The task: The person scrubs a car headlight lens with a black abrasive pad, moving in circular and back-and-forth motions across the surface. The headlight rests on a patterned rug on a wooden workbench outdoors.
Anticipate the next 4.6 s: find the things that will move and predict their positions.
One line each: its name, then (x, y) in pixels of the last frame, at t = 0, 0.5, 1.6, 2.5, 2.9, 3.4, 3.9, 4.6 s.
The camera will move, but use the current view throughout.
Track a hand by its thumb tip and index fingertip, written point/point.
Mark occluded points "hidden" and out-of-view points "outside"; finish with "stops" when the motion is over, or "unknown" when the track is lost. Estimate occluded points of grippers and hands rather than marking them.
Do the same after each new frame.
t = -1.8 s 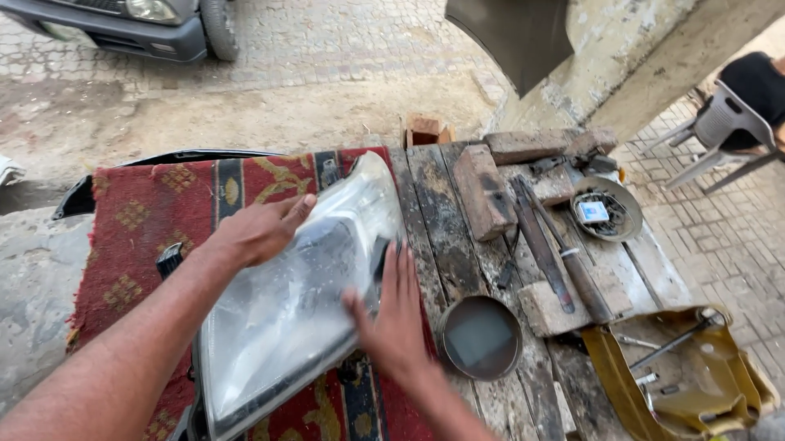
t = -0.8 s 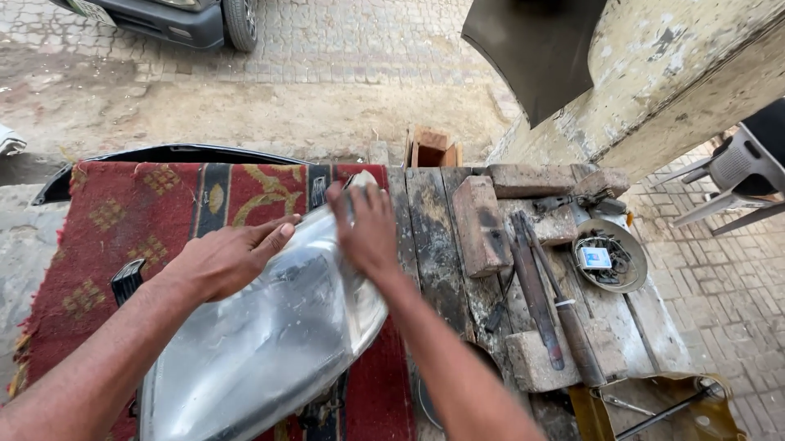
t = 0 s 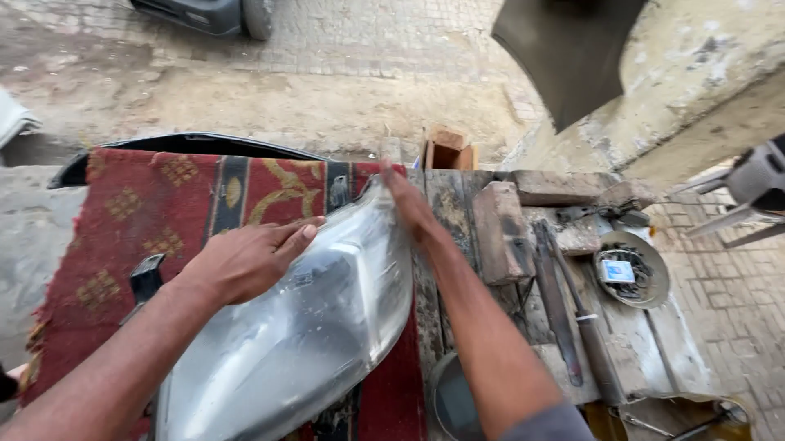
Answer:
car headlight: (294, 325) (283, 333) (286, 348) (287, 346) (275, 343) (279, 342) (287, 333) (278, 346)
black abrasive pad: hidden hidden hidden (434, 229) (406, 316) (392, 347) (401, 316) (406, 324)
left hand: (311, 223)/(315, 221) (317, 238)/(317, 222) (336, 255)/(331, 244) (337, 255)/(335, 244) (338, 249)/(334, 240) (343, 256)/(339, 243) (346, 249)/(327, 235) (342, 263)/(322, 239)
right hand: (384, 159)/(373, 171) (404, 242)/(417, 240) (397, 259)/(386, 241) (429, 235)/(440, 231) (366, 332)/(424, 299) (350, 371)/(414, 322) (358, 330)/(420, 300) (354, 354)/(420, 314)

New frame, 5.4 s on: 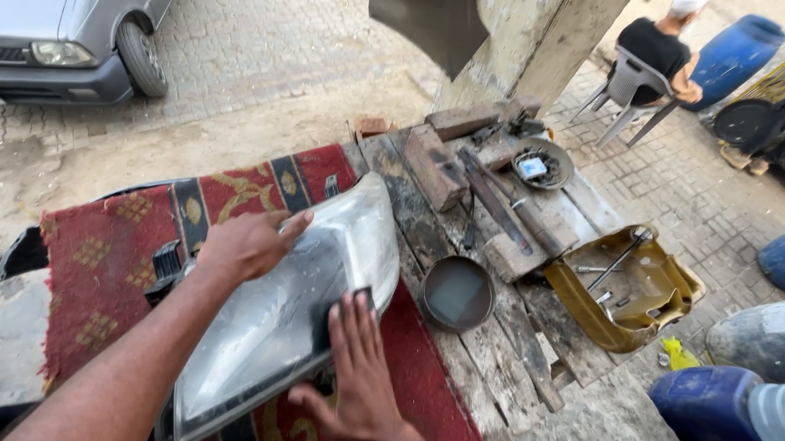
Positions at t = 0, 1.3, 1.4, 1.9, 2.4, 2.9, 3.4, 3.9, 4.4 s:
black abrasive pad: (348, 309) (375, 251) (363, 289) (364, 201) (344, 224) (357, 193) (321, 256) (374, 235) (378, 237)
right hand: (291, 395)/(335, 310) (339, 271)/(385, 231) (316, 340)/(364, 276) (347, 197)/(358, 179) (329, 259)/(338, 220) (350, 197)/(356, 188) (303, 308)/(316, 244) (342, 257)/(377, 213) (345, 263)/(391, 224)

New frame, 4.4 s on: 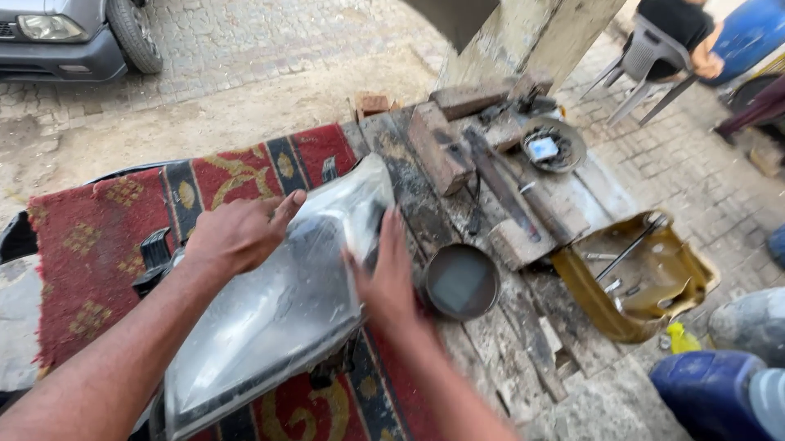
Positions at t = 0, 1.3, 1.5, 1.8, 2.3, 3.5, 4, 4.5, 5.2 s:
car headlight: (277, 298) (283, 296) (287, 298) (294, 295) (303, 286) (300, 292) (304, 291) (296, 290) (291, 282)
black abrasive pad: (377, 224) (388, 198) (383, 170) (376, 167) (367, 161) (402, 178) (406, 134) (378, 190) (346, 171)
left hand: (299, 192)/(287, 206) (303, 190)/(279, 204) (302, 194)/(280, 205) (304, 195)/(282, 206) (311, 196)/(288, 211) (318, 205)/(283, 221) (322, 205)/(286, 222) (313, 206)/(278, 225) (296, 191)/(257, 233)
right hand: (341, 252)/(390, 210) (362, 194)/(388, 186) (364, 162)/(385, 162) (371, 124)/(367, 135) (366, 133)/(362, 150) (407, 184)/(402, 186) (405, 124)/(406, 126) (390, 179)/(372, 182) (355, 157)/(350, 181)

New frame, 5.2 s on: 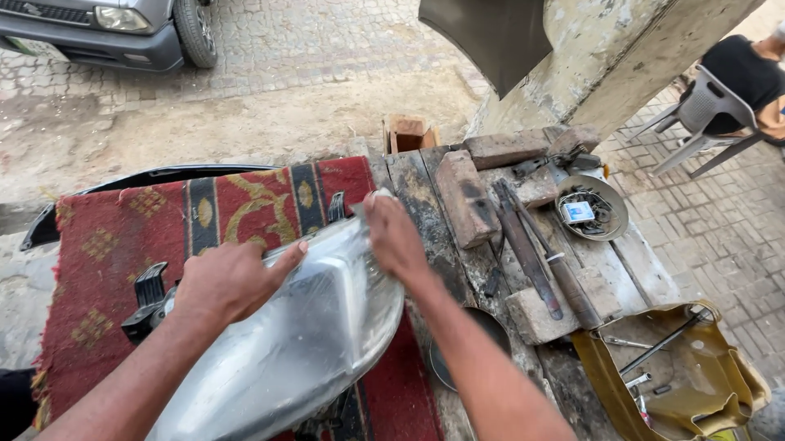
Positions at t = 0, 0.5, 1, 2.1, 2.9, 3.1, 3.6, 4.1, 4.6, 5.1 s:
car headlight: (285, 331) (278, 336) (277, 345) (286, 329) (274, 336) stops
black abrasive pad: (362, 217) (365, 228) (379, 231) (380, 287) (350, 330) (384, 289) (327, 396) (364, 329) (368, 287) (318, 338)
left hand: (304, 239)/(261, 271) (303, 241)/(257, 267) (312, 245)/(261, 270) (309, 240)/(261, 268) (236, 280)/(224, 257) (236, 279)/(227, 264) (231, 287)/(225, 266) (238, 281)/(227, 265) stops
right hand: (372, 206)/(365, 225) (364, 225)/(372, 213) (379, 218)/(377, 214) (331, 325)/(390, 276) (278, 375)/(355, 308) (354, 296)/(402, 269) outside/(333, 370) (313, 351)/(380, 295) (310, 307)/(381, 254) (248, 408)/(299, 317)

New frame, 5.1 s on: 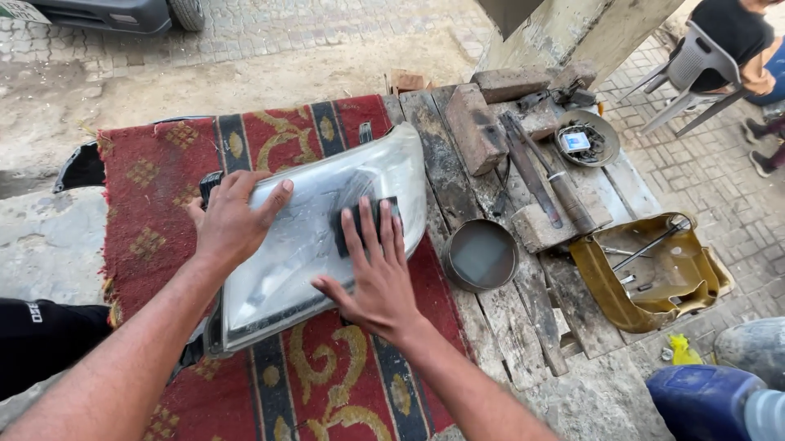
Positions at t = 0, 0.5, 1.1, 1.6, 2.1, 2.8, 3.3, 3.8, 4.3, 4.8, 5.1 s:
black abrasive pad: (364, 225) (392, 179) (335, 244) (394, 191) (334, 170) (353, 183) (385, 225) (424, 197) (404, 219) (396, 142) (388, 149)
left hand: (289, 178)/(273, 174) (289, 175)/(273, 170) (288, 186)/(269, 179) (289, 184)/(273, 177) (280, 178)/(271, 175) (254, 159)/(271, 177) (263, 168)/(268, 195) (272, 173)/(266, 187) (266, 178)/(265, 187) (262, 173)/(269, 176) (237, 160)/(269, 174)
right hand: (311, 281)/(346, 210) (374, 191)/(395, 158) (306, 302)/(318, 235) (374, 211)/(397, 169) (302, 198)/(317, 160) (329, 227)/(328, 191) (358, 261)/(385, 210) (405, 198)/(435, 182) (365, 249)/(410, 205) (383, 132)/(389, 128) (372, 155)/(375, 143)

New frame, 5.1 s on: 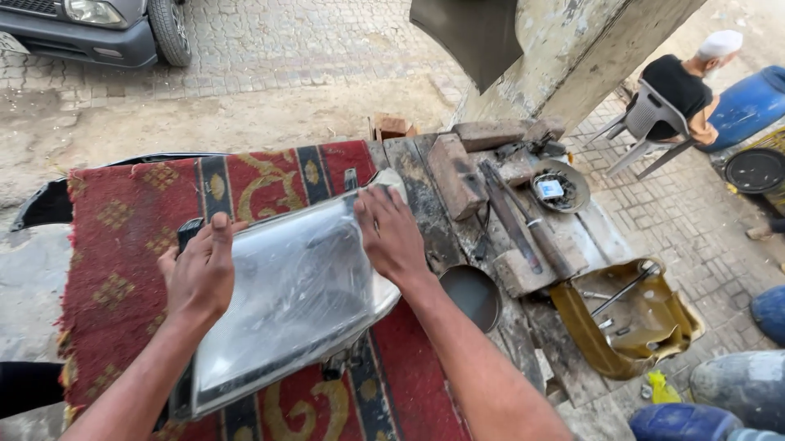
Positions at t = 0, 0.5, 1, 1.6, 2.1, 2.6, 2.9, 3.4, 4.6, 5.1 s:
black abrasive pad: (372, 201) (251, 276) (357, 283) (343, 337) (387, 229) (295, 287) (307, 268) (365, 227) (255, 249) (305, 245)
left hand: (219, 213)/(251, 224) (226, 216)/(248, 224) (243, 220)/(253, 230) (240, 220)/(249, 229) (244, 222)/(251, 229) (240, 225)/(248, 225) (244, 224)/(251, 227) (246, 222)/(252, 223) (210, 213)/(248, 215) (198, 215)/(249, 219)
right hand: (356, 207)/(358, 194) (209, 327)/(225, 272) (331, 314)/(353, 263) (300, 381)/(345, 315) (360, 240)/(394, 209) (267, 342)/(295, 270) (270, 309)/(296, 252) (358, 247)/(365, 212) (216, 306)/(230, 245) (290, 280)/(294, 236)

